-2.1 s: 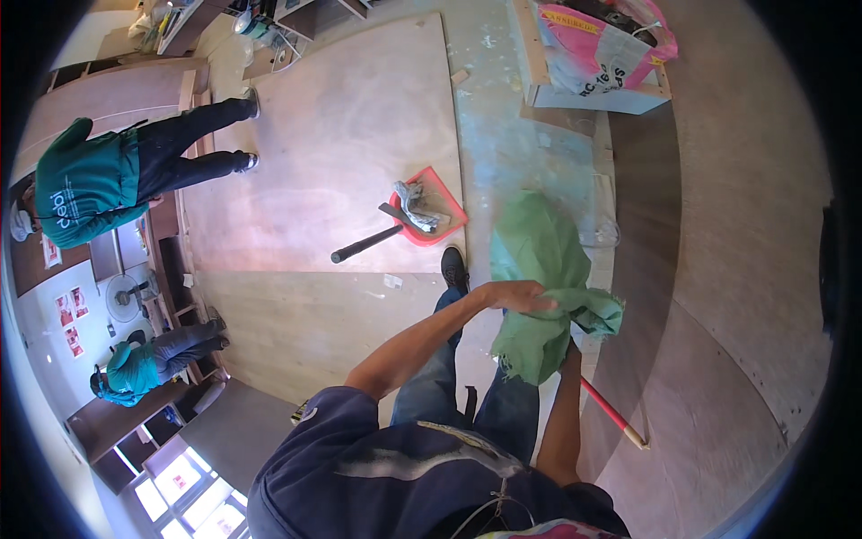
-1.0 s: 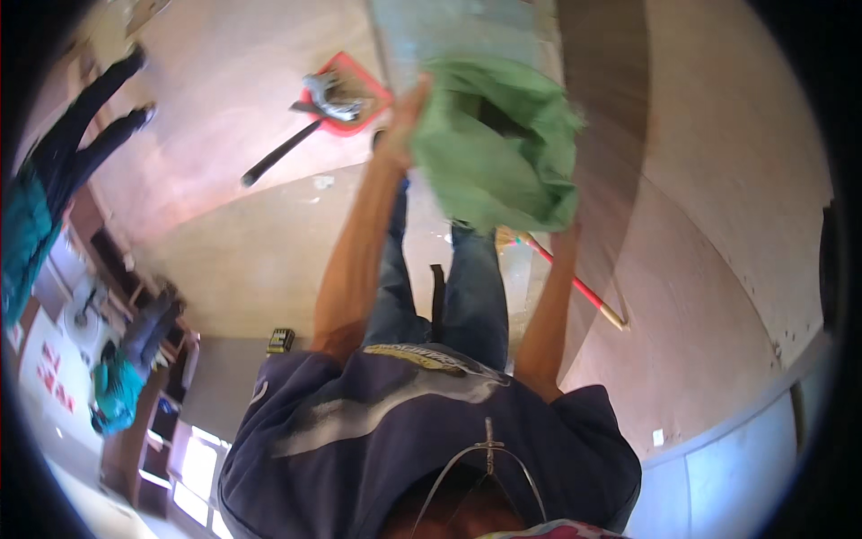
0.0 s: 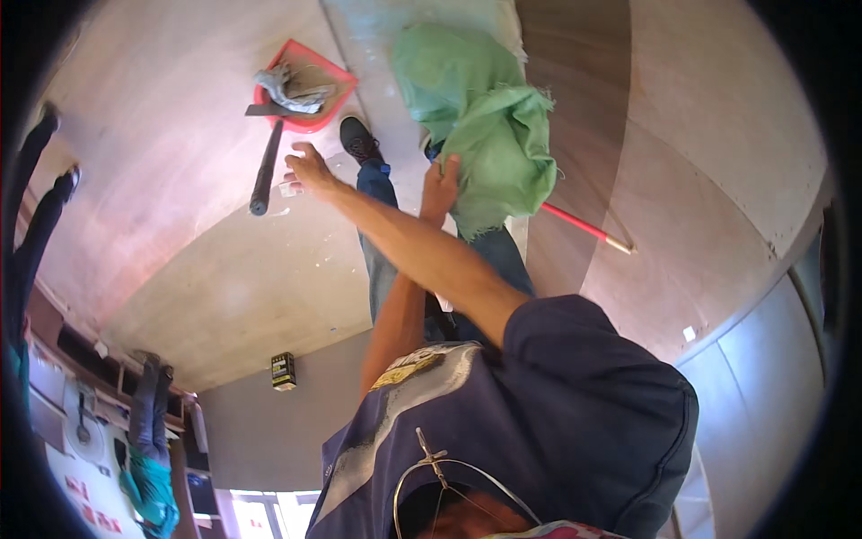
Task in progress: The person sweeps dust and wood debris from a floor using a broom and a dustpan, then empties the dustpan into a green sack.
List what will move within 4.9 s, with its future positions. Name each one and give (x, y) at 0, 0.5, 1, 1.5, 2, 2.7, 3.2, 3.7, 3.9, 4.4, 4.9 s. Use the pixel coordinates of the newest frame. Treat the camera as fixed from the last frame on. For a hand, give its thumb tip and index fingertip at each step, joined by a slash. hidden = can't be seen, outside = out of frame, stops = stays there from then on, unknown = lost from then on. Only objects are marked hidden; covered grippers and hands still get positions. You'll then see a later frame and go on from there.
green woven sack: (482, 128) (497, 111) (476, 66) (550, 64) (569, 86) (500, 78) (484, 75) (486, 61) (461, 57) (458, 48) (459, 49)
red dustpan with black handle: (304, 86) (304, 86) (304, 86) (304, 86) (304, 86) (304, 86) (304, 86) (304, 86) (304, 86) (320, 88) (396, 159)
crumpled grey rag: (288, 89) (288, 89) (288, 89) (288, 89) (288, 89) (288, 89) (288, 89) (288, 89) (288, 89) (301, 94) (342, 156)
short dark flat strip: (267, 110) (267, 110) (267, 110) (267, 110) (267, 110) (267, 110) (267, 110) (267, 110) (267, 110) (276, 116) (283, 172)
left hand: (462, 158)/(460, 155) (476, 134)/(447, 117) (490, 71)/(485, 72) (555, 81)/(546, 81) (476, 53)/(516, 28) (445, 51)/(466, 52) (456, 96)/(425, 95) (413, 116)/(373, 110) (318, 176)/(279, 171) (225, 195)/(229, 195) (166, 430)/(186, 427)
right hand: (294, 152)/(296, 144) (538, 120)/(545, 113) (546, 143)/(537, 137) (569, 76)/(581, 71) (635, 147)/(619, 139) (527, 84)/(531, 74) (529, 55)/(525, 60) (544, 24)/(534, 27) (524, 20)/(519, 26) (520, 14)/(518, 24) (515, 18)/(510, 29)

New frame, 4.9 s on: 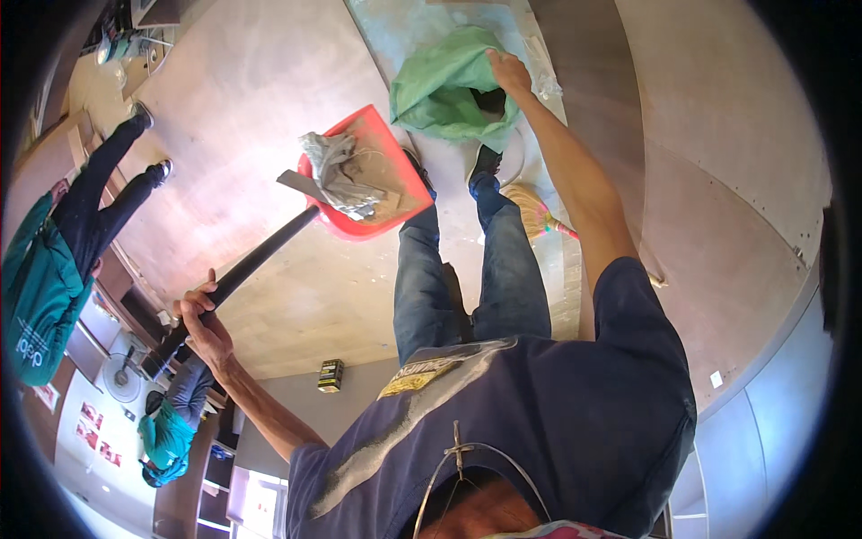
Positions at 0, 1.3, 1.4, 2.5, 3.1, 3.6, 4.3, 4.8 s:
green woven sack: (451, 88) (478, 83) (480, 83) (467, 69) (504, 95) (509, 112) (482, 82) (421, 64)
red dustpan with black handle: (366, 175) (533, 134) (535, 134) (551, 104) (560, 155) (629, 193) (568, 154) (241, 176)
crumpled grey rag: (337, 175) (457, 109) (459, 108) (467, 97) (508, 113) hidden hidden hidden
short dark flat strip: (304, 186) (419, 114) (422, 111) (438, 102) (489, 140) hidden hidden hidden
left hand: (184, 303)/(197, 312) (298, 98)/(300, 129) (302, 94)/(305, 126) (482, 111)/(460, 118) (664, 85)/(643, 66) (690, 134)/(672, 125) (256, 232)/(239, 217) (219, 231)/(223, 233)
right hand: (489, 51)/(496, 61) (518, 144)/(521, 140) (520, 146)/(523, 141) (485, 98)/(490, 88) (506, 101)/(507, 95) (537, 115)/(535, 110) (569, 76)/(567, 77) outside

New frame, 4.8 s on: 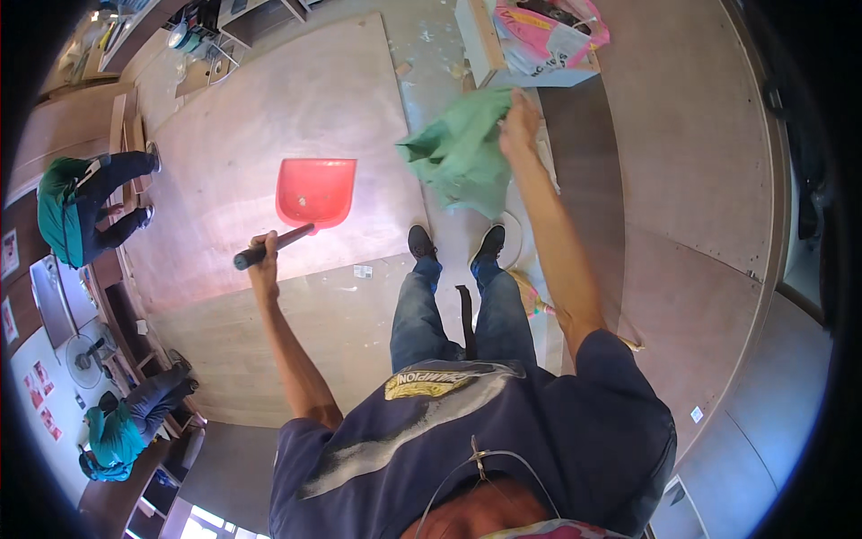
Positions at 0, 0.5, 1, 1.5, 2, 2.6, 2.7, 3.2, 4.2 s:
green woven sack: (461, 148) (360, 112) (409, 131) (424, 140) (424, 140) (424, 140) (424, 159) (429, 143) (419, 153)
red dustpan with black handle: (315, 193) (323, 229) (366, 222) (353, 199) hidden hidden hidden (351, 198) (351, 198)
light wooden board offcut: hidden hidden hidden (545, 157) (545, 157) (539, 163) (532, 166) (532, 103) hidden
whitish plastic scrap: hidden hidden hidden (547, 183) (547, 183) (534, 191) (530, 190) (478, 150) hidden
left hand: (272, 236)/(273, 241) (294, 254)/(295, 258) (326, 244)/(323, 246) (334, 239)/(325, 236) (359, 258)/(349, 260) (416, 178)/(407, 183) (421, 169)/(409, 170) (442, 169)/(434, 166) (408, 209)/(402, 207)
right hand: (515, 91)/(506, 89) (375, 77)/(378, 82) (442, 181)/(445, 178) (570, 284)/(573, 282) (544, 184)/(550, 177) (535, 182)/(542, 176) (531, 186)/(535, 180) (509, 133)/(505, 119) (490, 145)/(490, 139)

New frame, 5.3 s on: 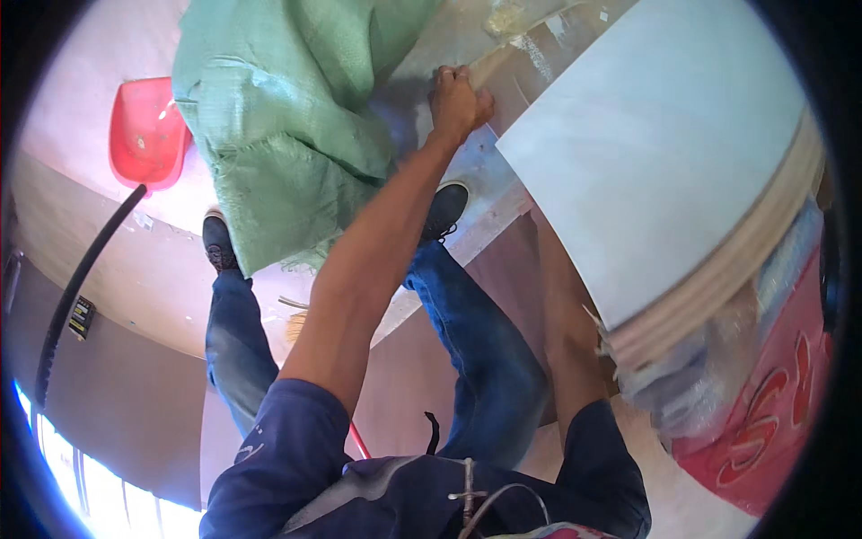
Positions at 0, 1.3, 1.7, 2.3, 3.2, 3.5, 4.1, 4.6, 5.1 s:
light wooden board offcut: hidden (469, 427) (361, 408) hidden hidden hidden hidden hidden hidden
left hand: (475, 96)/(456, 66) (133, 407)/(126, 385) (200, 462)/(203, 450) (114, 417)/(113, 404) unknown
right hand: (543, 173)/(545, 170) (508, 416)/(479, 408) (470, 455)/(466, 428) outside unknown

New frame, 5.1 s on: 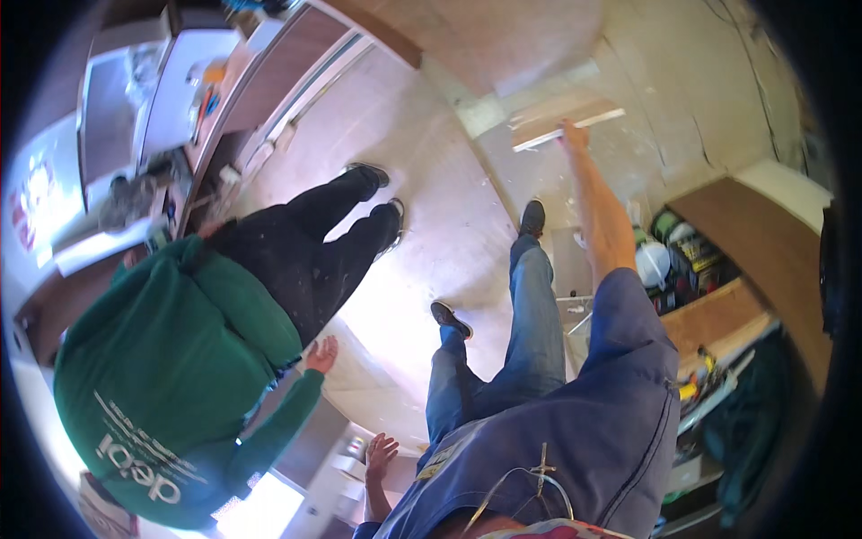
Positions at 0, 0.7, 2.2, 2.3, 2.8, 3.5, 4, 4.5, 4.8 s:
left hand: (387, 430)/(389, 425) (442, 420)/(442, 411) (430, 471)/(434, 466) (430, 472)/(434, 468) (439, 481)/(443, 479) (439, 481)/(442, 478) (436, 469)/(438, 466) (470, 445)/(474, 445) (470, 442)/(472, 442)
right hand: (582, 114)/(587, 115) (503, 245)/(506, 241) (357, 425)/(358, 421) (359, 426)/(360, 422) (363, 440)/(364, 435) (382, 459)/(383, 457) (419, 491)/(422, 488) (431, 460)/(432, 457) (447, 454)/(448, 454)

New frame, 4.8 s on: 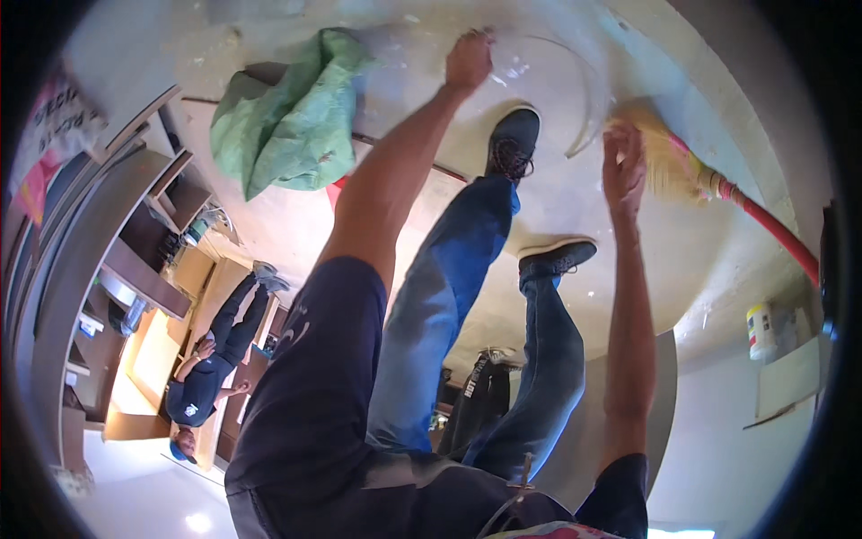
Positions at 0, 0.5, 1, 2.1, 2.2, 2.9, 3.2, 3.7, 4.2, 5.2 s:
green woven sack: (290, 119) (290, 119) (305, 118) (247, 186) (250, 174) (288, 152) (292, 142) (277, 155) (293, 135) (280, 140)
straw broom with red handle: (734, 195) (734, 195) (734, 195) (734, 195) (734, 195) (744, 196) (709, 275) (306, 141) (651, 290) (451, 209)
thin curved edging strip: (566, 51) (449, 120) (461, 52) hidden hidden hidden hidden hidden hidden hidden
left hand: (490, 52)/(492, 41) (465, 169)/(463, 153) (271, 119)/(256, 111) (160, 307)/(173, 287) (154, 300)/(171, 278) (227, 286)/(237, 276) (217, 276)/(225, 266) (206, 276)/(212, 267) (224, 259)/(234, 250) (195, 284)/(202, 268)
right hand: (607, 135)/(619, 118) (434, 148)/(446, 111) (448, 19)/(463, 16) (263, 159)/(260, 137) (250, 156)/(245, 132) unknown

